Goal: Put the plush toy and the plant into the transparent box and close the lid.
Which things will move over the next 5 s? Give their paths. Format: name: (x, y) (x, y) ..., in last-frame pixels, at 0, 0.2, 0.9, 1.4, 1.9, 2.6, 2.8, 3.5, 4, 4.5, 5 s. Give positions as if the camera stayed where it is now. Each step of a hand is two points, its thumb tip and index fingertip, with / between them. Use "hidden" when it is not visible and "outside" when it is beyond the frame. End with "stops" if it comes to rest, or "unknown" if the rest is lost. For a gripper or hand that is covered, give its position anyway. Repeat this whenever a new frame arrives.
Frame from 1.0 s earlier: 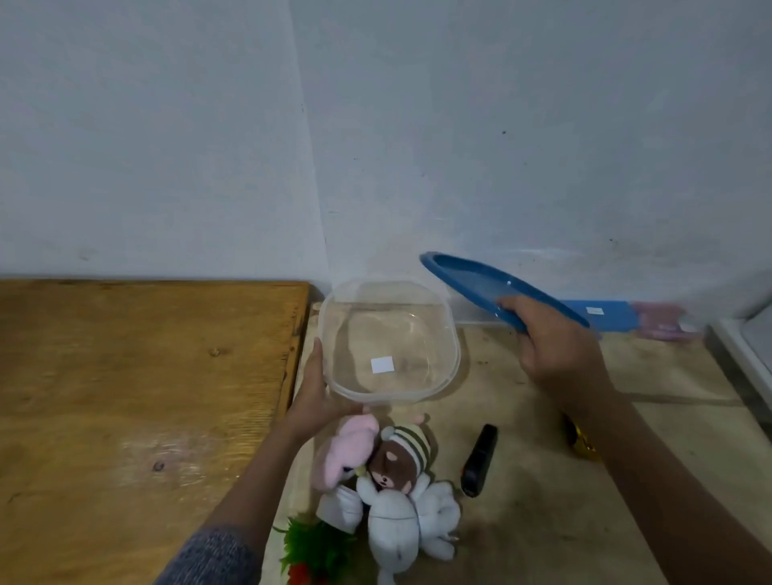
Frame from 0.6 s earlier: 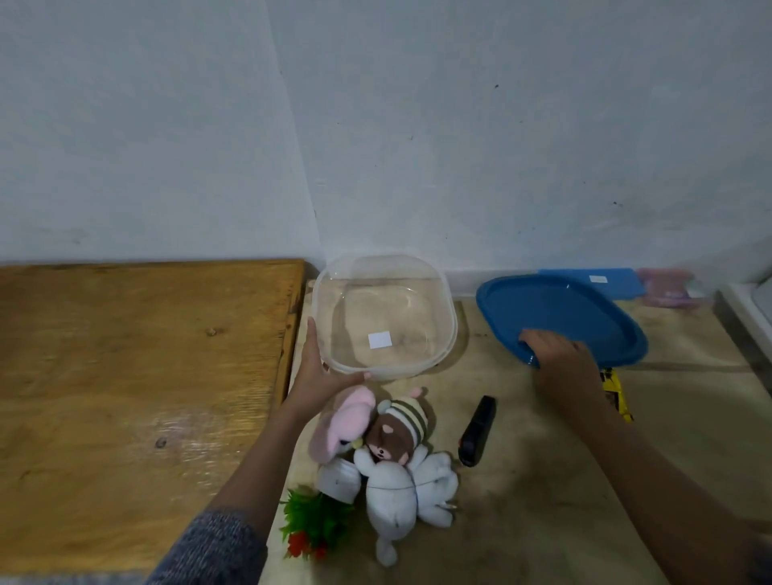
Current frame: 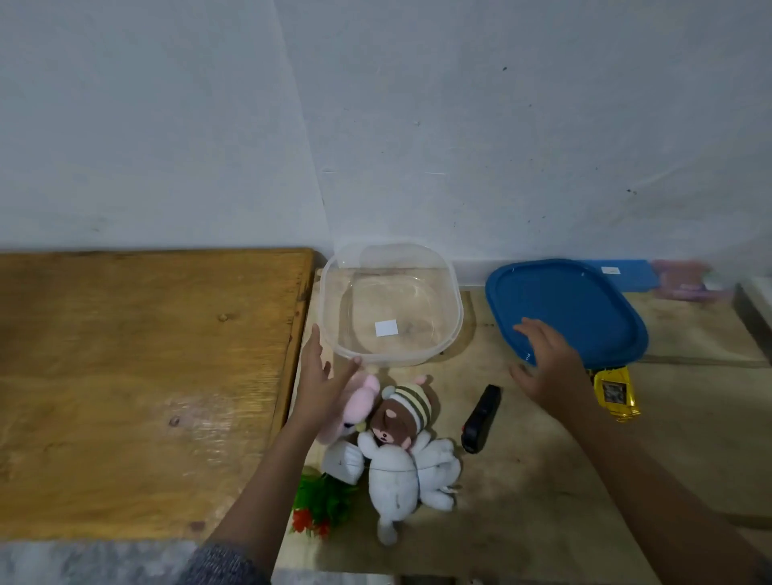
bunch of white, pink and brown plush toys: (392, 445) (392, 445) (382, 445) (386, 446) (382, 431) (385, 305) (391, 330) stops
small artificial plant in white pot: (328, 490) (328, 490) (328, 490) (328, 490) (328, 490) (328, 490) (328, 490) (328, 490) (333, 484) (353, 455) (350, 274)
black stapler: (481, 419) (481, 419) (481, 419) (481, 419) (481, 419) (481, 419) (481, 419) (481, 419) (463, 428) (492, 426) (489, 306)
left hand: (360, 358)/(326, 318) (317, 402)/(313, 368) (357, 495)/(333, 396) (363, 423)/(350, 380) (359, 392)/(355, 380) (351, 315)/(344, 286) (358, 333)/(364, 302) (362, 327)/(364, 307) (372, 450)/(333, 417) (371, 417)/(343, 411) (342, 250)/(325, 262)
right hand: (514, 370)/(516, 333) (452, 423)/(441, 390) (419, 486)/(369, 399) (412, 528)/(374, 416) (402, 464)/(387, 389) (401, 335)/(404, 262) (405, 328)/(395, 300) (403, 333)/(398, 302) (474, 437)/(432, 409) (481, 448)/(474, 401) (488, 283)/(476, 284)

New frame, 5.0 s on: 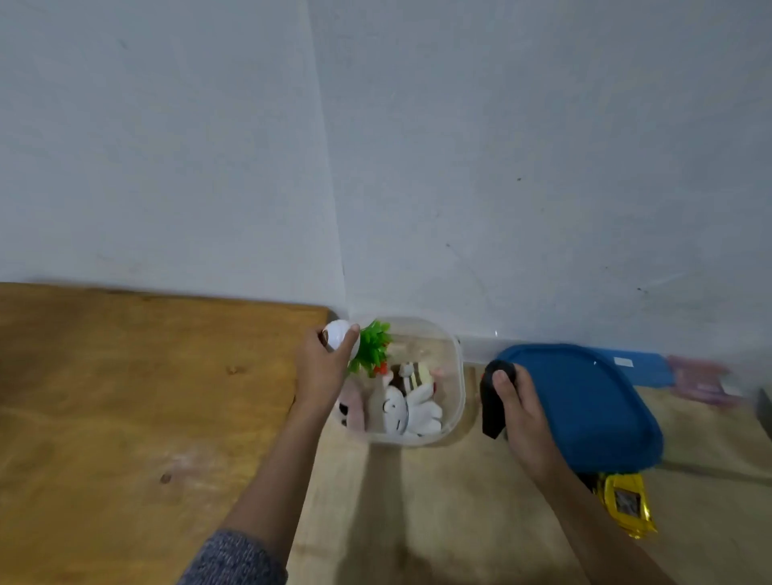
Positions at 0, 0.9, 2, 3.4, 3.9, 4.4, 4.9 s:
blue plastic lid: (581, 406) (581, 406) (581, 406) (573, 406) (549, 377) (396, 373) (393, 373)
small artificial plant in white pot: (361, 345) (369, 342) (380, 358) (383, 353) (383, 353) hidden hidden
black stapler: (495, 397) (448, 349) (418, 345) (432, 350) (432, 350) hidden hidden
left hand: (356, 323)/(338, 331) (358, 321)/(352, 295) (366, 342)/(370, 344) (524, 388)/(506, 400) (486, 363)/(470, 333) (335, 369)/(330, 342) (334, 365)/(329, 344)
right hand: (495, 373)/(483, 372) (438, 366)/(438, 342) (429, 354)/(426, 336) (643, 414)/(653, 400) (616, 390)/(633, 397) (454, 365)/(461, 371) (450, 365)/(457, 335)

